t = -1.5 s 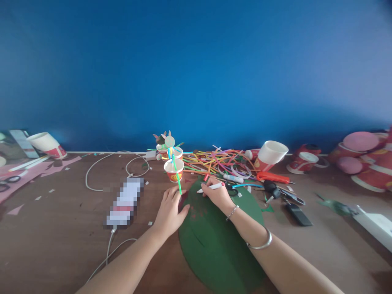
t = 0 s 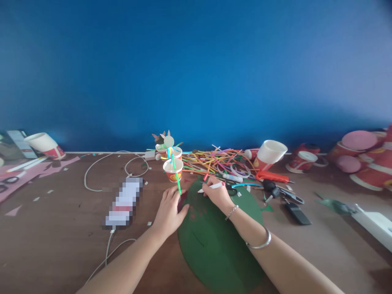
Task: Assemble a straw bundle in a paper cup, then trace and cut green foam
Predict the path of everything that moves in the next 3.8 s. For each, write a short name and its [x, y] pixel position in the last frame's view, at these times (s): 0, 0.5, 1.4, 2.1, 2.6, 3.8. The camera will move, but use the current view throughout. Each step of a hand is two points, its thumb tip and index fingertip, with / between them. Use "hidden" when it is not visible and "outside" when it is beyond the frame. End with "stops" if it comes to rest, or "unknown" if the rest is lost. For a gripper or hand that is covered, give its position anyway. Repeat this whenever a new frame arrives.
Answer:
right hand: [204, 186]/[209, 191] [204, 186]/[209, 191] [204, 186]/[208, 191] [203, 185]/[207, 191] [205, 181]/[210, 188] [196, 188]/[201, 192]

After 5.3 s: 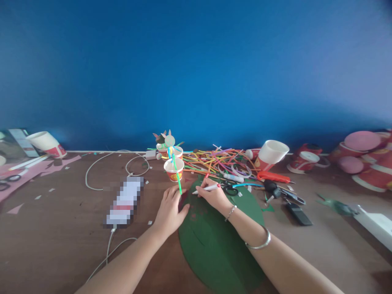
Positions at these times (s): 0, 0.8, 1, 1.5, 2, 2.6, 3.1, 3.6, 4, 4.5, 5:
white marker pen: [207, 189] [207, 189] [207, 189] [207, 189] [207, 189] [207, 189] [207, 189] [216, 181] [213, 186] [216, 184] [218, 181]
left hand: [186, 204]/[188, 191] [186, 204]/[188, 191] [186, 204]/[188, 191] [186, 204]/[188, 191] [186, 204]/[188, 191] [186, 204]/[188, 191] [186, 204]/[188, 191] [186, 203]/[186, 188] [185, 203]/[185, 188] [182, 202]/[184, 187] [174, 200]/[181, 185]
right hand: [197, 187]/[202, 192] [198, 187]/[203, 192] [197, 188]/[202, 192] [197, 188]/[202, 192] [197, 188]/[202, 192] [197, 188]/[202, 192] [198, 188]/[203, 192] [208, 175]/[212, 183] [205, 184]/[209, 189] [207, 182]/[211, 187] [209, 173]/[210, 182]

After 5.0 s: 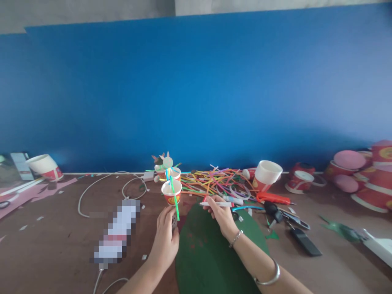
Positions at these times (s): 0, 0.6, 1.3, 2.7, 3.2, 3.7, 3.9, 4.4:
white marker pen: [217, 204] [214, 203] [204, 195] [218, 210] [221, 214] [220, 190] [211, 185] [210, 195]
red marker cap: hidden hidden hidden [198, 210] [202, 216] [207, 188] [199, 183] [195, 192]
notched round green foam sheet: [208, 234] [208, 234] [208, 234] [208, 234] [208, 234] [208, 234] [208, 234] [216, 237]
left hand: [172, 226]/[178, 208] [173, 223]/[174, 207] [175, 234]/[181, 243] [192, 203]/[197, 216] [196, 206]/[202, 221] [197, 210]/[199, 208] [197, 220]/[202, 208] [187, 232]/[191, 214]
right hand: [207, 196]/[209, 205] [211, 195]/[206, 202] [211, 206]/[200, 197] [221, 202]/[214, 209] [221, 202]/[223, 228] [217, 187]/[219, 196] [210, 185]/[210, 183] [232, 213]/[222, 208]

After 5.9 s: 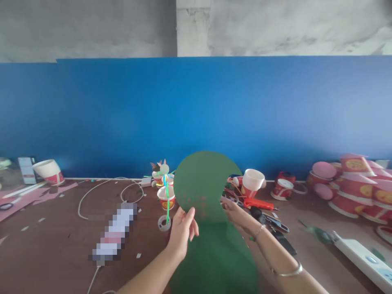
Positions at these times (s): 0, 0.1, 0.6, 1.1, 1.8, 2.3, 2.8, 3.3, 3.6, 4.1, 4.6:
black-handled scissors: [225, 204] [223, 210] [213, 216] [208, 226] [210, 225] [211, 224] [212, 223] [213, 222] [213, 221] [234, 227] [226, 223]
notched round green foam sheet: [203, 186] [198, 185] [184, 179] [193, 186] [192, 189] [195, 194] [196, 190] [199, 189] [198, 191] [198, 190] [206, 198]
left hand: [196, 208]/[196, 211] [196, 207]/[193, 210] [187, 205]/[186, 209] [192, 208]/[192, 211] [193, 208]/[194, 209] [195, 209]/[196, 210] [197, 211]/[197, 210] [198, 212]/[199, 211] [195, 211]/[196, 211] [192, 210]/[190, 213] [197, 211]/[197, 213]
right hand: [216, 205]/[215, 202] [217, 208]/[215, 206] [208, 230]/[209, 222] [202, 233]/[203, 234] [201, 232]/[205, 236] [202, 230]/[205, 233] [203, 227]/[207, 227] [204, 225]/[210, 223] [206, 226]/[209, 215] [239, 227]/[224, 225] [227, 226]/[224, 234]

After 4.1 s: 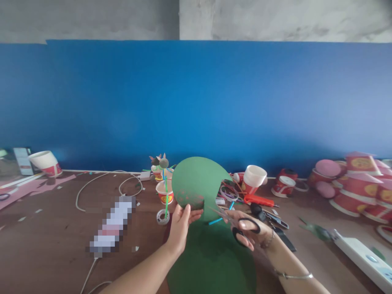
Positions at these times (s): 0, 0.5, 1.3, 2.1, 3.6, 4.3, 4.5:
black-handled scissors: [234, 223] [226, 219] [216, 213] stops
notched round green foam sheet: [198, 185] [206, 193] [211, 193] [214, 199] [219, 201] stops
left hand: [191, 204]/[189, 207] [197, 206]/[196, 207] [198, 208]/[197, 208] [197, 207]/[195, 208] [201, 212]/[201, 215] stops
right hand: [239, 223]/[223, 220] [226, 221]/[223, 229] [216, 214]/[211, 222] [214, 221]/[213, 229] [211, 223]/[213, 227] [213, 219]/[216, 226] [213, 219]/[214, 226]

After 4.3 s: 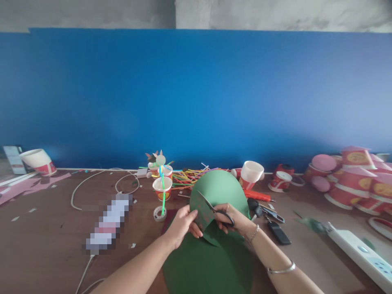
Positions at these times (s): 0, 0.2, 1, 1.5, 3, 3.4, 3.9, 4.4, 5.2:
black-handled scissors: [215, 211] [215, 210] [214, 200] [215, 198] [212, 195] [198, 210] stops
notched round green foam sheet: [219, 199] [219, 199] [218, 204] [222, 219] [219, 223] stops
small green foam cutout: hidden hidden [198, 207] [197, 210] [194, 193] [182, 186] [186, 188] stops
left hand: [201, 209]/[201, 213] [201, 209]/[200, 213] [197, 203]/[198, 204] [197, 206]/[198, 204] [191, 200]/[189, 207] [182, 195]/[181, 204] [185, 198]/[183, 206] [185, 197]/[183, 206] [188, 199]/[186, 206]
right hand: [211, 215]/[213, 221] [210, 215]/[212, 221] [209, 205]/[214, 211] [212, 204]/[216, 207] [203, 199]/[205, 195] [192, 215]/[193, 216] [189, 219]/[192, 221] stops

